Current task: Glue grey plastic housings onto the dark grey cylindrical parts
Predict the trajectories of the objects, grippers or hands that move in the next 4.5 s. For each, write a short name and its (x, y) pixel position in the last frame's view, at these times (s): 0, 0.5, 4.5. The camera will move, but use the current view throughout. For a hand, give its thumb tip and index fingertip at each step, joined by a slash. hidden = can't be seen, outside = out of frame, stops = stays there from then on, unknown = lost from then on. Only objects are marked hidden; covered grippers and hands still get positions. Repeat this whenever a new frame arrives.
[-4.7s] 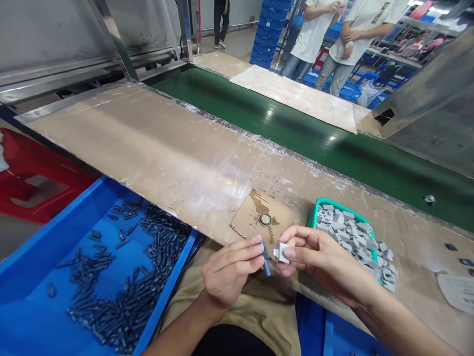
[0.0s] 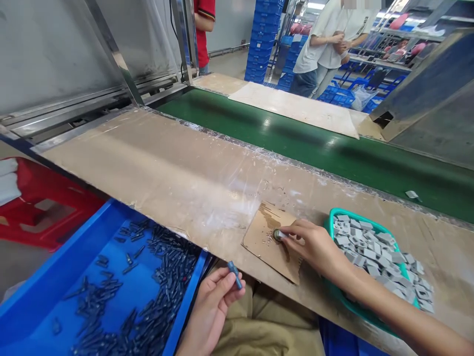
grey plastic housing: (279, 234) (299, 263) (408, 177)
dark grey cylindrical part: (235, 275) (268, 277) hidden
left hand: (236, 275)/(236, 273) (254, 281)/(268, 275) (203, 276)/(202, 266)
right hand: (285, 236)/(278, 234) (297, 259)/(295, 261) (306, 238)/(302, 233)

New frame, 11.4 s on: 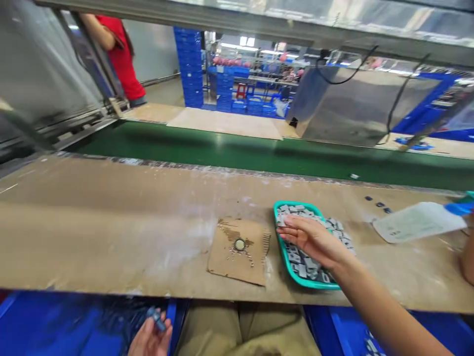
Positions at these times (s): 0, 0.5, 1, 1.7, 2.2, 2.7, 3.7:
grey plastic housing: (281, 222) (241, 243) (242, 248) (245, 273) (242, 252) (258, 228) (275, 268)
dark grey cylindrical part: hidden (208, 289) (219, 279) (237, 274) (235, 251) (250, 228) (266, 264)
right hand: (286, 220)/(282, 219) (245, 244)/(242, 243) (241, 249)/(242, 249) (241, 276)/(247, 274) (241, 251)/(241, 252) (258, 230)/(256, 226) (273, 273)/(269, 261)

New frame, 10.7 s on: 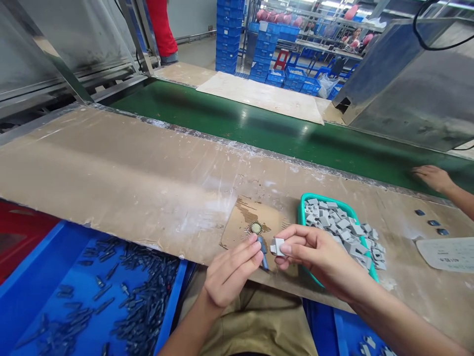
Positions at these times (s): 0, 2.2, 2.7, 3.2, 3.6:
grey plastic housing: (278, 247) (376, 165) stops
grey plastic housing: hidden (327, 217) (351, 212) (301, 218) (256, 228)
right hand: (280, 247)/(275, 243) (328, 221)/(326, 215) (359, 212)/(344, 203) (304, 225)/(298, 212) (260, 229)/(251, 228)

